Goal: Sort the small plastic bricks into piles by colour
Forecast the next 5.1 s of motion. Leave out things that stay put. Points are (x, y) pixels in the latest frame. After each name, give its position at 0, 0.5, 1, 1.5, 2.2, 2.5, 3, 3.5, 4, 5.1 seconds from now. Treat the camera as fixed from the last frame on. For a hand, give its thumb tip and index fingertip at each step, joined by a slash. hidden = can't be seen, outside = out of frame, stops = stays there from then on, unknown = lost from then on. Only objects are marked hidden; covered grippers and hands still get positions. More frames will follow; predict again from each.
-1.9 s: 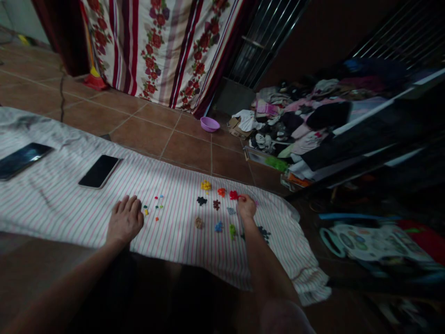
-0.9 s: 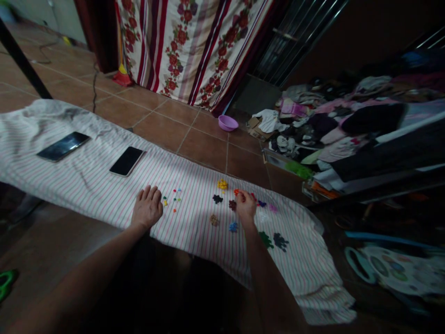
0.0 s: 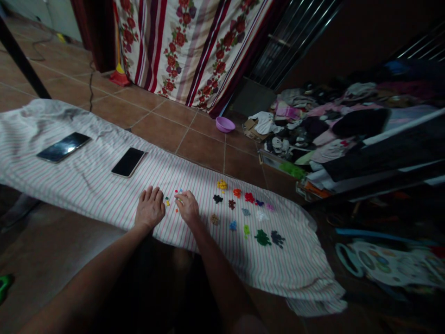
dark green plastic brick: (176, 199) (185, 197) (225, 220) (273, 245) (264, 240) (264, 238) hidden hidden hidden hidden
lime green plastic brick: (181, 200) (181, 200) (181, 200) (181, 200) (181, 200) (181, 200) (181, 200) (181, 200) (180, 199) (200, 210)
right hand: (176, 200)/(173, 197) (186, 198)/(183, 197) (227, 221)/(223, 219) (276, 250)/(273, 245) (267, 245)/(265, 236) (267, 245)/(265, 235) (267, 236)/(263, 230) (198, 208)/(193, 204) (181, 202)/(179, 199) (202, 212)/(199, 210)

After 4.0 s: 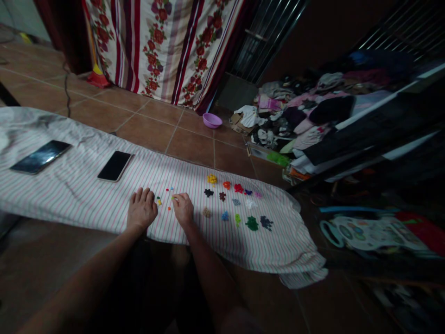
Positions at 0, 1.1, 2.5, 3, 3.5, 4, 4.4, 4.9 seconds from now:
lime green plastic brick: (172, 198) (192, 205) (239, 224) hidden hidden hidden hidden hidden
orange plastic brick: (170, 209) (170, 209) (170, 209) (170, 209) (170, 209) (168, 208) (173, 205) (194, 198)
right hand: (173, 200)/(171, 198) (194, 207)/(191, 206) (241, 227)/(237, 226) (241, 226)/(236, 223) (175, 213)/(172, 207) (168, 211)/(166, 209) (175, 210)/(171, 207) (195, 199)/(192, 198)

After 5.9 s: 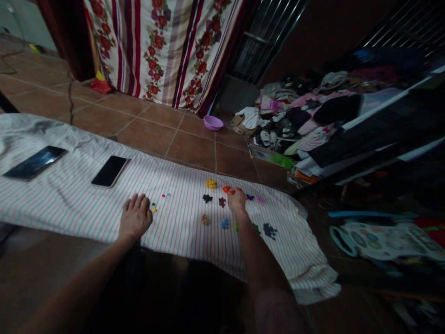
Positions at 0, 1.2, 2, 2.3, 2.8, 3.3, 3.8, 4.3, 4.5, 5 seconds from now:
yellow plastic brick: (155, 210) (155, 210) (156, 210) (158, 210) (170, 203) (197, 187) (213, 181) (211, 181) (210, 182) hidden
right hand: (231, 194)/(229, 193) (173, 198)/(171, 198) (159, 213)/(155, 213) (161, 214)/(156, 211) (173, 206)/(169, 203) (198, 190)/(195, 188) (215, 180)/(212, 179) (212, 180)/(209, 181) (211, 181)/(208, 182) (207, 179)/(203, 179)

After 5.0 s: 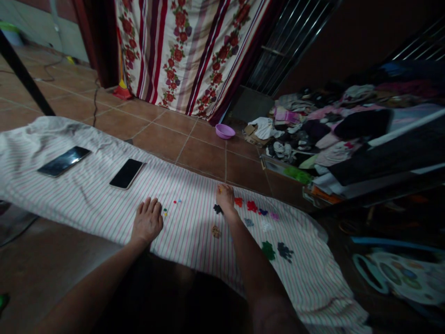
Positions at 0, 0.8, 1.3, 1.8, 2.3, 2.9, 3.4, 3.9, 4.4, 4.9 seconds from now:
light blue plastic brick: (180, 201) (180, 201) (180, 204) (185, 226) (197, 243) (236, 239) (233, 239) hidden hidden hidden
right hand: (219, 189)/(214, 188) (180, 203)/(175, 201) (180, 209)/(177, 207) (184, 225)/(182, 226) (196, 244)/(192, 240) (234, 243)/(229, 239) (231, 238)/(229, 231) (228, 235)/(227, 231) (228, 237)/(227, 231) (231, 240)/(231, 232)

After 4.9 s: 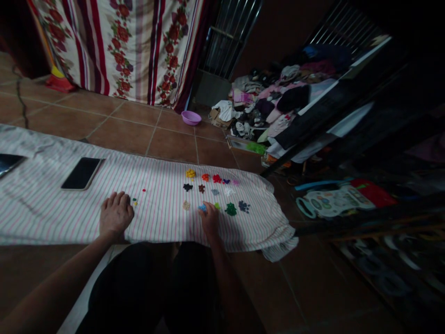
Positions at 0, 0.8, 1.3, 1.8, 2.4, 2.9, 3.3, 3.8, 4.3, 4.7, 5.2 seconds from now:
dark green plastic brick: (134, 199) (134, 199) (134, 199) (134, 199) (134, 199) (134, 199) (134, 199) (134, 199) (136, 197) (139, 197) (143, 194)
right hand: (202, 209)/(202, 203) (200, 208)/(198, 205) (201, 207)/(199, 204) (201, 206)/(200, 203) (200, 206)/(199, 203) (198, 202)/(196, 199) (160, 205)/(154, 204) (136, 200)/(134, 198) (139, 198)/(136, 198) (141, 199)/(138, 197) (145, 197)/(143, 195)

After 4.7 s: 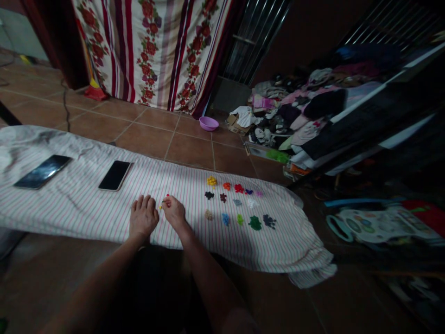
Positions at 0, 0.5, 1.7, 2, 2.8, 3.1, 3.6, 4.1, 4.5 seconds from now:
dark green plastic brick: (163, 202) (167, 200) (259, 226) (259, 226) (259, 224) (260, 225) hidden hidden hidden
right hand: (164, 204)/(162, 202) (168, 203)/(166, 201) (260, 227)/(259, 222) (262, 228)/(259, 223) (262, 228)/(258, 223) (263, 230)/(258, 222) (256, 222)/(250, 215) (179, 210)/(171, 207) (160, 208)/(154, 208)

